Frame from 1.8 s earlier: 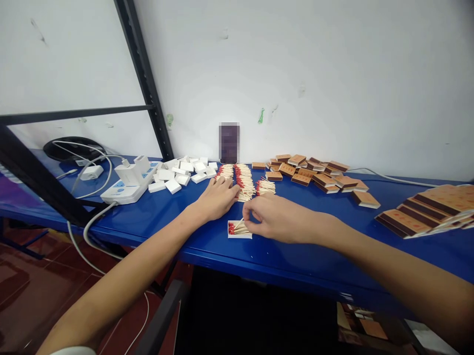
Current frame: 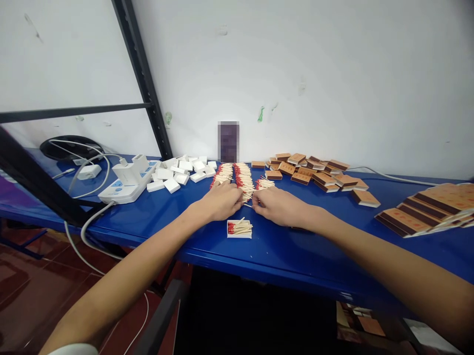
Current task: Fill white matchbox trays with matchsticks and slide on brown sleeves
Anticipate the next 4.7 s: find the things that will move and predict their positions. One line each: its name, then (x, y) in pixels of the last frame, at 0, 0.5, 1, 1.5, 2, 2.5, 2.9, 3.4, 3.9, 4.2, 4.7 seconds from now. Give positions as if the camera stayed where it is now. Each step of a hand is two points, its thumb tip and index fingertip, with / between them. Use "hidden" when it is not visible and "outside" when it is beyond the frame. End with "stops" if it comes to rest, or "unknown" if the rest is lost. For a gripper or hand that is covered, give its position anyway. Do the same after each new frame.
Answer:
red-tipped matchstick: (248, 206) (240, 219) (239, 221) (239, 221) hidden hidden hidden hidden hidden hidden hidden
red-tipped matchstick: hidden hidden (268, 206) (255, 210) hidden hidden hidden hidden hidden hidden hidden
red-tipped matchstick: hidden hidden hidden hidden hidden (261, 206) (253, 211) (241, 220) hidden hidden hidden
left hand: (240, 202)/(236, 206) (234, 197)/(239, 191) (228, 209)/(230, 203) (242, 201)/(239, 202) (240, 220)/(238, 224) (240, 198)/(237, 201) (237, 201)/(235, 205) (238, 232)/(240, 217) (242, 238)/(242, 227) (242, 238)/(242, 230) (241, 239)/(239, 227)
right hand: (257, 207)/(259, 211) (249, 224)/(254, 230) (271, 202)/(273, 205) (262, 213)/(268, 218) (272, 198)/(277, 202) (270, 206)/(274, 211) (257, 211)/(262, 217) (248, 222)/(243, 219) (247, 222)/(242, 226) (245, 222)/(241, 225) (243, 226)/(245, 228)

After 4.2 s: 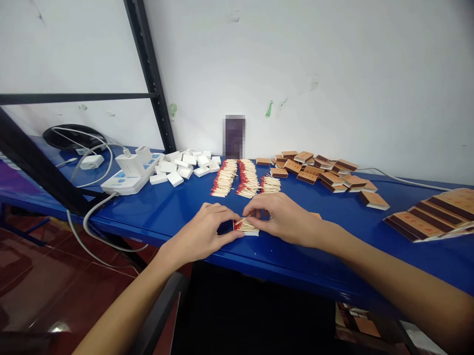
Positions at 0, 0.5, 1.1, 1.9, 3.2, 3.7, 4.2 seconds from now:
left hand: (247, 234)/(246, 226) (245, 235)/(243, 223) (249, 225)/(246, 224) (241, 228)/(248, 225) (244, 236)/(247, 219) (248, 237)/(246, 223) (249, 239)/(252, 233)
right hand: (249, 219)/(246, 221) (248, 222)/(249, 225) (250, 221)/(251, 220) (252, 222)/(247, 222) (252, 221)/(255, 226) (252, 222)/(252, 219) (251, 222)/(248, 222)

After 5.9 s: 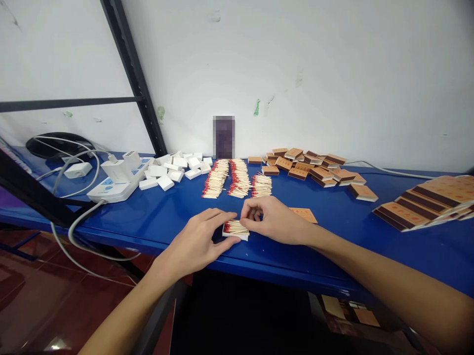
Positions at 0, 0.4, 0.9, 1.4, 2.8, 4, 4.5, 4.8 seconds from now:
brown matchbox sleeve: (303, 215) (303, 215) (303, 215) (303, 215) (262, 237) (237, 236) (392, 194) (411, 202)
left hand: (239, 239)/(239, 221) (239, 238)/(240, 224) (239, 240)/(237, 224) (236, 238)/(239, 223) (235, 239)/(251, 224) (244, 253)/(249, 209) (239, 241)/(244, 222) (239, 239)/(244, 226)
right hand: (244, 223)/(245, 226) (242, 222)/(242, 224) (240, 223)/(236, 222) (237, 219)/(235, 219) (271, 248)/(260, 227) (247, 248)/(239, 234) (382, 213)/(374, 200) (408, 212)/(407, 208)

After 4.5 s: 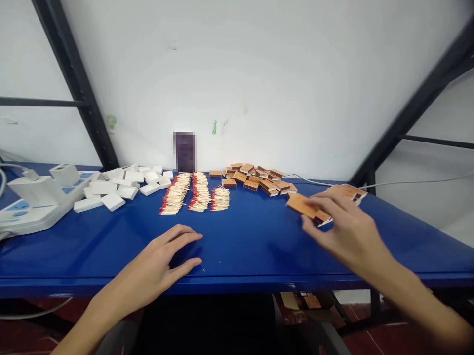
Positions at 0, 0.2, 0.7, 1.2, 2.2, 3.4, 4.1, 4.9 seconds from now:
brown matchbox sleeve: (302, 205) (318, 209) (315, 214) (313, 209) (312, 215) (315, 205) stops
white matchbox tray: (113, 201) (113, 201) (116, 207) (119, 213) (124, 230) (189, 252) (193, 246) (193, 246)
brown matchbox sleeve: (251, 185) (251, 185) (251, 185) (251, 185) (251, 185) (251, 185) (259, 195) (259, 208)
left hand: (197, 259)/(203, 239) (197, 257)/(203, 243) (134, 212)/(135, 199) (132, 226)/(132, 212) (136, 242)/(139, 233) (184, 271)/(196, 256) (191, 232)/(188, 247) (167, 219)/(165, 228)
right hand: (303, 218)/(298, 209) (320, 215)/(320, 212) (308, 220)/(307, 212) (314, 224)/(312, 222) (309, 220)/(308, 210) (289, 214)/(285, 211) (251, 204)/(253, 205) (214, 217)/(210, 220)

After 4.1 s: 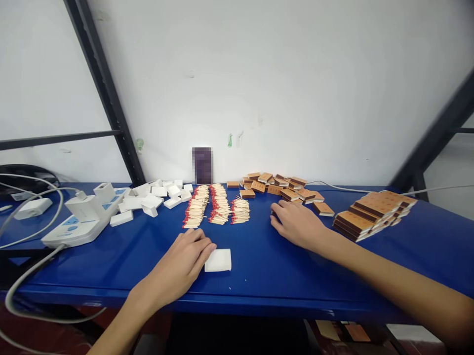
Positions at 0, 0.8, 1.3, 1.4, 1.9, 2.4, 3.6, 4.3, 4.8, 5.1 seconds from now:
brown matchbox sleeve: (281, 204) (284, 219) stops
red-tipped matchstick: hidden (194, 234) hidden hidden hidden (198, 238) (215, 265) (215, 265) (215, 265) hidden
red-tipped matchstick: hidden (236, 223) (222, 266) (222, 266) (221, 266) (227, 261) (216, 270) (216, 270) (216, 270) hidden
red-tipped matchstick: hidden hidden hidden hidden hidden hidden hidden (193, 231) (213, 249) (219, 268)
left hand: (215, 245)/(212, 260) (191, 231)/(189, 240) (186, 222)/(189, 231) (178, 218)/(181, 226) (182, 230)/(184, 229) (191, 234)/(189, 243) (201, 245)/(201, 254) (186, 229)/(186, 232) (203, 245)/(202, 254) (195, 234)/(196, 234)
right hand: (273, 214)/(275, 215) (236, 229)/(232, 231) (229, 251)/(226, 246) (227, 271)/(224, 257) (227, 270)/(225, 269) (229, 266)/(226, 271) (225, 252)/(222, 251) (229, 274)/(219, 260) (230, 259)/(226, 246) (232, 252)/(228, 245)

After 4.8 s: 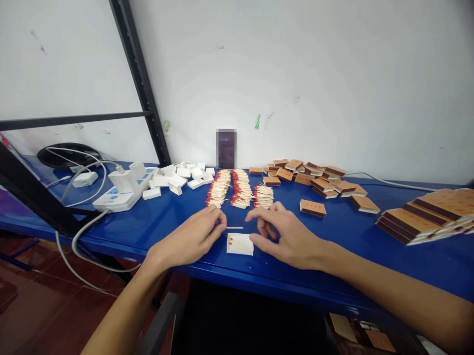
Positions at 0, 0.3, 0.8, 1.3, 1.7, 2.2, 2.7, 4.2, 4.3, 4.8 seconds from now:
red-tipped matchstick: (234, 228) (239, 246) (239, 246) (239, 246) hidden hidden hidden hidden hidden hidden
red-tipped matchstick: hidden hidden hidden hidden hidden hidden hidden (237, 227) (240, 242) hidden
left hand: (225, 223)/(223, 231) (216, 213)/(217, 213) (223, 218)/(222, 226) (211, 210)/(211, 208) (210, 209)/(211, 206) (224, 217)/(223, 224) (220, 207)/(215, 214) (234, 223)/(229, 229) (238, 232)/(235, 235) (245, 210)/(236, 216)
right hand: (251, 239)/(247, 227) (253, 233)/(250, 227) (254, 231)/(251, 225) (255, 224)/(251, 221) (248, 210)/(246, 213) (247, 211)/(246, 213) (251, 215)/(252, 218) (252, 215)/(252, 215) (250, 215)/(250, 215) (253, 227)/(255, 231)

